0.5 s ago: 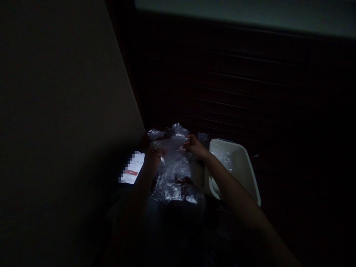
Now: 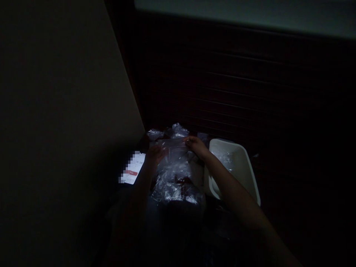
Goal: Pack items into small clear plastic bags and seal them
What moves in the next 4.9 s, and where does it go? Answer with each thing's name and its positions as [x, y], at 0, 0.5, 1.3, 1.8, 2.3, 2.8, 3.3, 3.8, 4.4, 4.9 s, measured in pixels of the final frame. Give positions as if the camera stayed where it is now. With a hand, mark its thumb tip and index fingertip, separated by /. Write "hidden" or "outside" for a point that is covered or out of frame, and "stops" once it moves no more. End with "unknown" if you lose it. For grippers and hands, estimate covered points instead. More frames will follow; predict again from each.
small clear plastic zip bag: [172, 151] [172, 152] [171, 151] [171, 150] [171, 150] [171, 151] [173, 152] [172, 154] [173, 154] [172, 160]
right hand: [185, 142]/[183, 142] [183, 149]/[180, 139] [184, 148]/[181, 138] [184, 144]/[181, 139] [184, 142]/[181, 141] [183, 141]/[182, 140] [181, 145]/[184, 144] [180, 145]/[180, 144] [177, 150]/[178, 146] [174, 160]/[171, 154]

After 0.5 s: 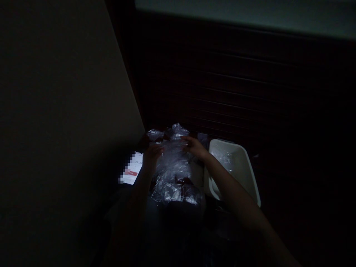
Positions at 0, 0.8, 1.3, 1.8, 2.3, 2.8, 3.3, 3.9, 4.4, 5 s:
small clear plastic zip bag: [172, 152] [171, 152] [171, 150] [171, 150] [171, 151] [172, 152] [172, 154] [173, 155] [172, 161] [173, 159]
right hand: [183, 150]/[180, 139] [184, 149]/[181, 139] [183, 145]/[181, 140] [184, 142]/[181, 142] [183, 141]/[181, 141] [181, 146]/[184, 145] [180, 145]/[180, 145] [177, 150]/[178, 147] [174, 160]/[171, 154] [178, 154]/[173, 153]

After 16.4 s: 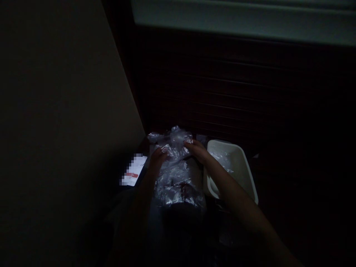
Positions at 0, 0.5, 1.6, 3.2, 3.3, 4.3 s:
small clear plastic zip bag: [176, 150] [174, 151] [172, 153] [172, 156] [172, 156] [178, 162]
left hand: [168, 152]/[167, 150] [166, 151]/[165, 151] [162, 150]/[161, 148] stops

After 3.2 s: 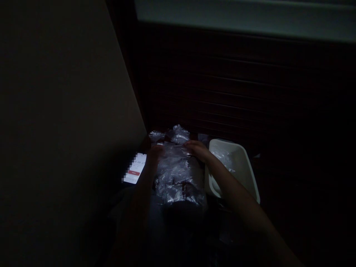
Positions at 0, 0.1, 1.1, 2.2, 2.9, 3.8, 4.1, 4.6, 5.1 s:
small clear plastic zip bag: [174, 154] [174, 154] [180, 161] [177, 158] [175, 161] [176, 159] [176, 156] stops
right hand: [185, 143]/[185, 145] [185, 147]/[185, 145] [185, 146]/[182, 142] [179, 148]/[179, 146] [176, 160]/[174, 152] [176, 158]/[177, 157] [177, 153]/[181, 155] [179, 151]/[180, 149] [179, 150]/[179, 149]

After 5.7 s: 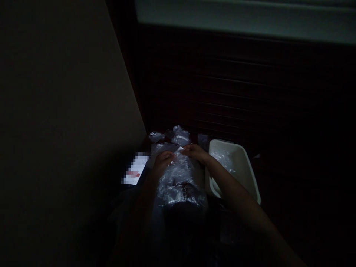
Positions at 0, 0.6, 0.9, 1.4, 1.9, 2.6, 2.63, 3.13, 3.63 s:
small clear plastic zip bag: [179, 157] [197, 142] [224, 147] [218, 158] [216, 160] stops
left hand: [176, 155]/[173, 155] [172, 155]/[171, 155] [169, 154]/[169, 153] [171, 154]/[170, 154] [169, 155]/[170, 154] [168, 154]/[170, 154] [169, 155]/[170, 154] [170, 154]/[170, 154] [167, 153]/[168, 154]
right hand: [180, 153]/[181, 155] [198, 136]/[199, 138] [228, 137]/[225, 137] [211, 167]/[210, 161] [214, 166]/[211, 158] [213, 165]/[211, 158] [212, 165]/[211, 158] [210, 164]/[210, 162] [215, 153]/[213, 152]

